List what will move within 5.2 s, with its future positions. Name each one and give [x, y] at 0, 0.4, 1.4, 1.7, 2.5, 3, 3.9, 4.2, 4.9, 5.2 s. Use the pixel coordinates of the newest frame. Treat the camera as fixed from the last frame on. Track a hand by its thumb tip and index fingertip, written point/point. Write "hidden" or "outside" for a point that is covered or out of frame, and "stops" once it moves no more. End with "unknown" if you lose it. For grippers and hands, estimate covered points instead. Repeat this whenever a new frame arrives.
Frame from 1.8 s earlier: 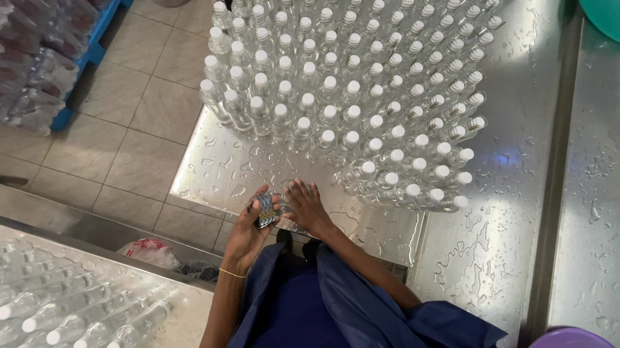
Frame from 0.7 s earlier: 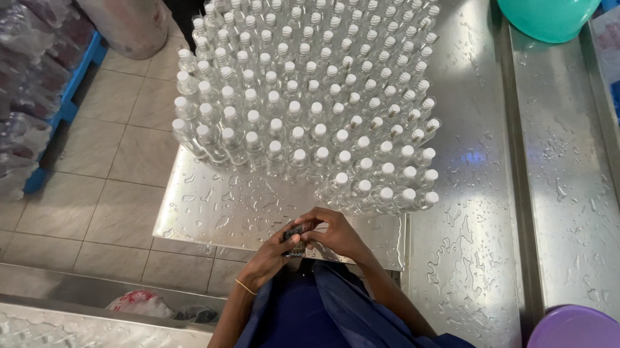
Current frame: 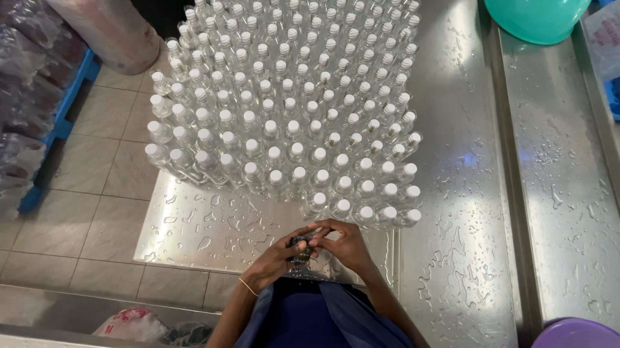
stack of printed cap seal sleeves: [301, 249] [282, 238] [169, 218] [175, 219] [177, 219] [191, 223] [186, 218] [176, 218] [171, 214] [173, 213]
clear cap seal sleeve: hidden hidden [287, 117] [289, 125] [276, 125] hidden hidden hidden hidden hidden
clear cap seal sleeve: hidden hidden hidden hidden hidden hidden [196, 182] [241, 113] [256, 117] [259, 122]
left hand: [307, 242]/[316, 227] [284, 227]/[300, 219] [163, 209]/[189, 199] [170, 210]/[194, 199] [171, 210]/[194, 196] [196, 217]/[214, 203] [181, 208]/[205, 200] [170, 208]/[196, 196] [163, 204]/[188, 194] [165, 205]/[189, 194]
right hand: [309, 245]/[309, 225] [296, 228]/[295, 216] [288, 116]/[290, 111] [286, 120]/[288, 123] [268, 132]/[270, 118] [193, 214]/[188, 201] [208, 185]/[208, 179] [251, 110]/[253, 104] [262, 115]/[263, 113] [263, 128]/[270, 121]

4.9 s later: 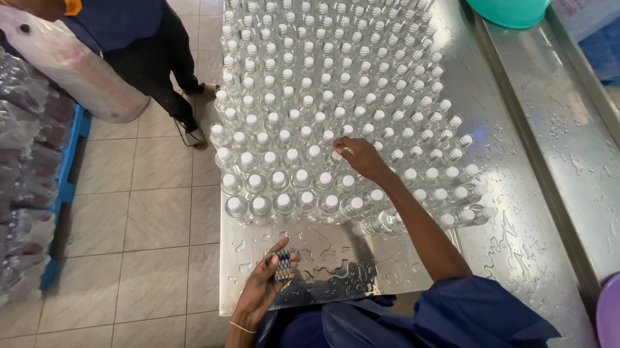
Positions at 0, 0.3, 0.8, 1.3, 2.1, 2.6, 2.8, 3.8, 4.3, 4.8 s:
stack of printed cap seal sleeves: [283, 265] [284, 264] [287, 266] [283, 273] [278, 273] [278, 271] [281, 270] [301, 270] [291, 266] [277, 269]
clear cap seal sleeve: hidden hidden hidden hidden hidden hidden hidden hidden [303, 215] [307, 147]
left hand: [278, 257]/[287, 241] [280, 258]/[288, 241] [283, 258]/[291, 241] [279, 264]/[285, 245] [272, 266]/[279, 247] [271, 264]/[279, 245] [276, 264]/[282, 244] [299, 261]/[302, 245] [288, 259]/[295, 240] [271, 262]/[280, 243]
right hand: [337, 149]/[333, 146] [336, 161]/[339, 152] [335, 162]/[330, 151] [336, 164]/[334, 149] [332, 166]/[328, 143] [340, 160]/[326, 154] [340, 161]/[327, 151] [307, 256]/[294, 253] [306, 213]/[300, 207] [309, 143]/[302, 138]

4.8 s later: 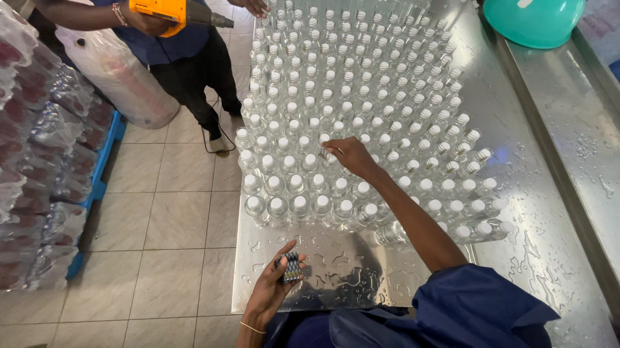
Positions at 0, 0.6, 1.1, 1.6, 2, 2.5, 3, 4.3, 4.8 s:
stack of printed cap seal sleeves: [292, 267] [292, 263] [289, 264] [289, 263] [292, 258] [319, 259] [315, 259] [327, 274] [329, 276]
clear cap seal sleeve: [325, 153] [333, 157] [331, 155] [331, 157] [340, 158] [359, 159] [359, 159] hidden hidden
left hand: [286, 258]/[295, 243] [288, 255]/[297, 239] [286, 255]/[294, 240] [284, 254]/[292, 239] [287, 250]/[295, 235] [318, 250]/[324, 236] [313, 252]/[319, 237] [333, 266]/[340, 252] [334, 268]/[341, 253]
right hand: [328, 149]/[322, 144] [336, 156]/[336, 158] [340, 153]/[334, 159] [338, 163]/[324, 149] [321, 176]/[311, 160] unknown

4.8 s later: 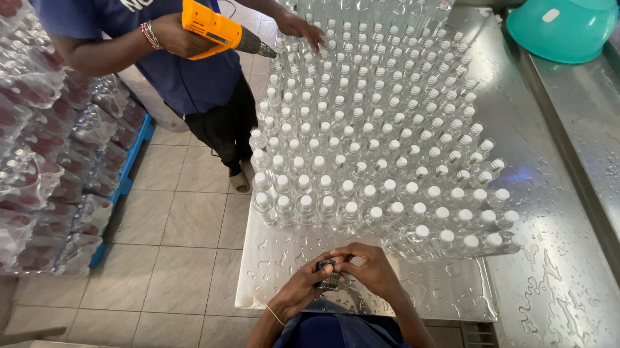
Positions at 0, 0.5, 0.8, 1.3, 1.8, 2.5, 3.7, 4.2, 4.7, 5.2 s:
stack of printed cap seal sleeves: [328, 275] [325, 272] [326, 272] [319, 270] [301, 270] [294, 266] [295, 262] [300, 259] [300, 260] [295, 261]
clear cap seal sleeve: hidden hidden hidden hidden [317, 154] [314, 155] [320, 160] [337, 158] stops
left hand: [333, 266]/[342, 253] [331, 265]/[341, 252] [330, 265]/[340, 250] [320, 262]/[331, 247] [298, 261]/[307, 246] [291, 257]/[301, 243] [293, 252]/[302, 240] [298, 249]/[306, 238] [302, 253]/[310, 245] [296, 254]/[302, 243]
right hand: [336, 263]/[331, 253] [332, 264]/[329, 254] [333, 263]/[330, 254] [329, 254]/[328, 248] [319, 151]/[318, 145] [314, 151]/[313, 147] [325, 166]/[320, 159] [302, 249]/[298, 245] [301, 248]/[298, 244] [297, 246]/[292, 242]

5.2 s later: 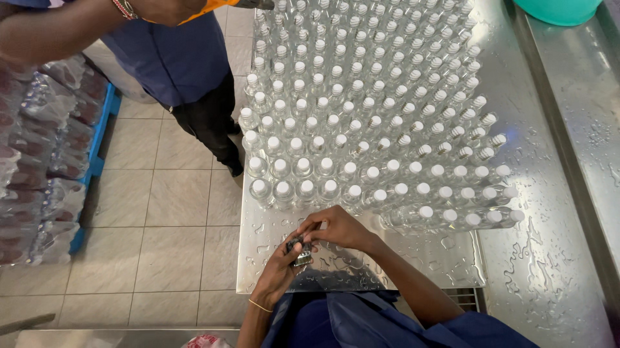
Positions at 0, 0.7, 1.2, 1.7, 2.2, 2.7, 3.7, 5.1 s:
stack of printed cap seal sleeves: [301, 252] [291, 247] [281, 249] [282, 248] [282, 246] [286, 245] [288, 249] [270, 244]
clear cap seal sleeve: hidden [298, 165] [292, 141] [291, 138] [298, 143] [294, 143] [293, 146] hidden
left hand: [301, 244]/[305, 230] [286, 239]/[294, 223] [275, 242]/[283, 225] [276, 240]/[285, 223] [278, 239]/[286, 222] [280, 238]/[288, 222] [286, 240]/[292, 226] [264, 237]/[272, 221]
right hand: [303, 238]/[298, 235] [302, 168]/[299, 158] [295, 138]/[289, 133] [293, 136]/[288, 132] [302, 146]/[303, 147] [308, 150]/[294, 136] [286, 235]/[278, 233] [272, 139]/[270, 135]

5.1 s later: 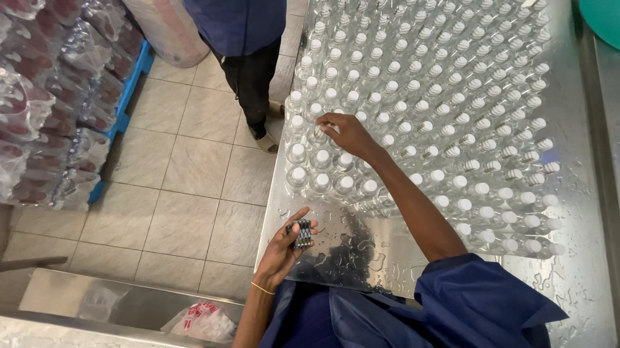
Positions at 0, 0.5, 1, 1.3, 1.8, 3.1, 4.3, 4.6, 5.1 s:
stack of printed cap seal sleeves: [302, 234] [304, 233] [321, 235] [325, 237] [310, 236] [287, 233] stops
clear cap seal sleeve: [318, 129] [320, 132] [345, 136] [345, 136] [345, 136] hidden hidden hidden hidden
clear cap seal sleeve: hidden hidden hidden hidden [316, 190] [299, 123] [291, 122] stops
left hand: [298, 226]/[306, 210] [301, 225]/[309, 210] [316, 224]/[325, 214] [322, 227]/[329, 219] [309, 227]/[316, 212] [283, 226]/[291, 209] stops
right hand: [320, 127]/[318, 123] [320, 143]/[322, 128] [323, 224]/[318, 219] [330, 226]/[321, 222] [322, 194]/[315, 187] [301, 124]/[300, 124] [314, 118]/[287, 126] [299, 132]/[293, 121] [298, 133]/[291, 124]

